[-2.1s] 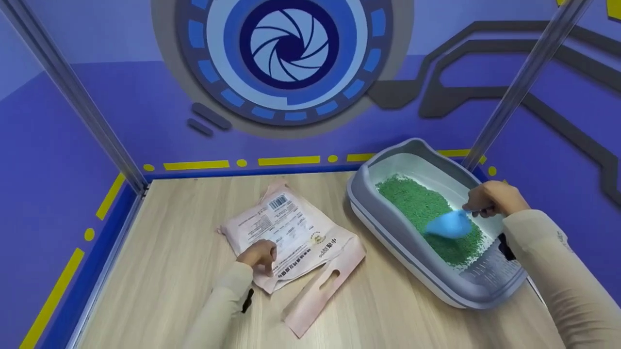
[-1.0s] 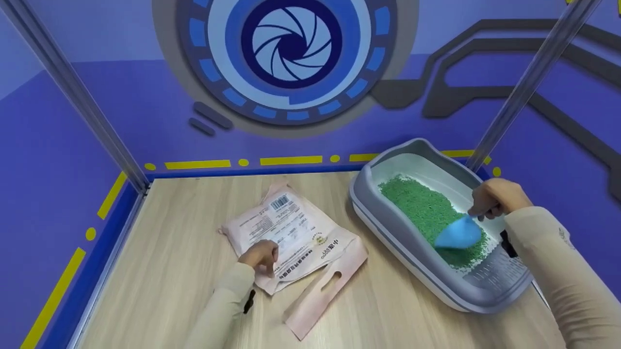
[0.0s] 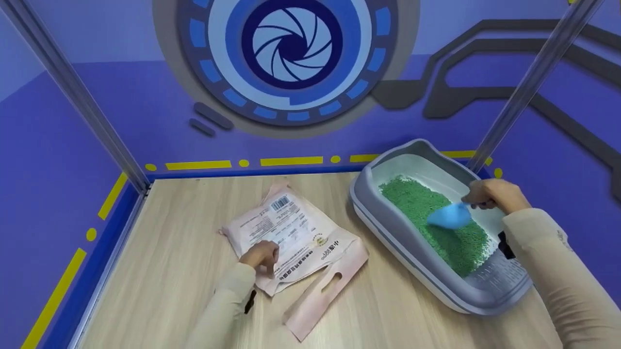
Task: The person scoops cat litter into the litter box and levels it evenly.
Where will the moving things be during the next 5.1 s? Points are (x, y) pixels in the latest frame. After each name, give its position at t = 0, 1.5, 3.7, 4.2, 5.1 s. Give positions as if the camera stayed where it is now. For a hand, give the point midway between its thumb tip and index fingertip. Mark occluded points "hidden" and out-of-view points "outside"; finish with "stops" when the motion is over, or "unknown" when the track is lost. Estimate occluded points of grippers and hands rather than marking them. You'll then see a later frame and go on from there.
blue plastic scoop: (454, 214) (452, 224) (468, 214) (457, 210) (357, 238)
right hand: (470, 213) (475, 222) (483, 209) (474, 213) (385, 256)

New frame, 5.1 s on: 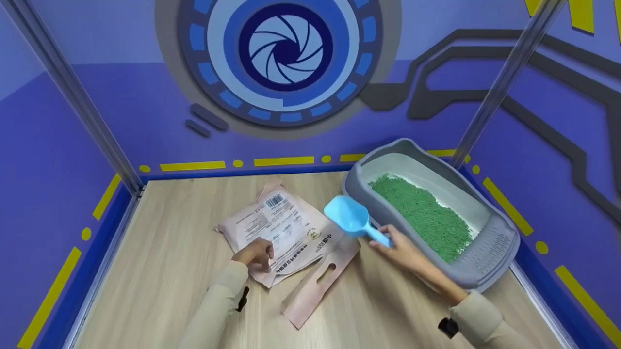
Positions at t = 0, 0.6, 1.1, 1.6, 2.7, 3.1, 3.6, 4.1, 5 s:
blue plastic scoop: (353, 219) (369, 249) (373, 253) (374, 248) (369, 232) stops
right hand: (377, 243) (386, 273) (399, 284) (399, 287) (335, 252) (337, 235) (329, 224) (329, 230) (329, 245)

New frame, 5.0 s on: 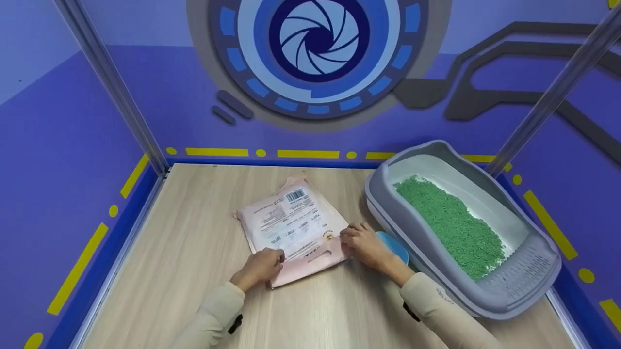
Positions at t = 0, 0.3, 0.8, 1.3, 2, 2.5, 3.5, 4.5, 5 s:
left hand: (286, 267) (295, 267) (295, 272) (285, 270) (275, 259) (283, 251) (278, 267) (288, 257) (288, 254)
right hand: (347, 246) (346, 253) (347, 248) (349, 244) (335, 228) (327, 232) (340, 243) (350, 255) (345, 261)

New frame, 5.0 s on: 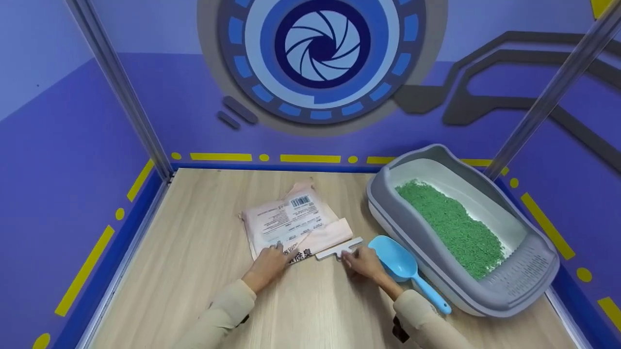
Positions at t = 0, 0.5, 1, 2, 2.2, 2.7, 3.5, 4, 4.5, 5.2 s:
white bag clip: (340, 249) (337, 252) (335, 253) (327, 252) (327, 251) (320, 249) stops
right hand: (349, 263) (348, 257) (345, 256) (329, 260) (328, 259) (324, 256) (326, 251) stops

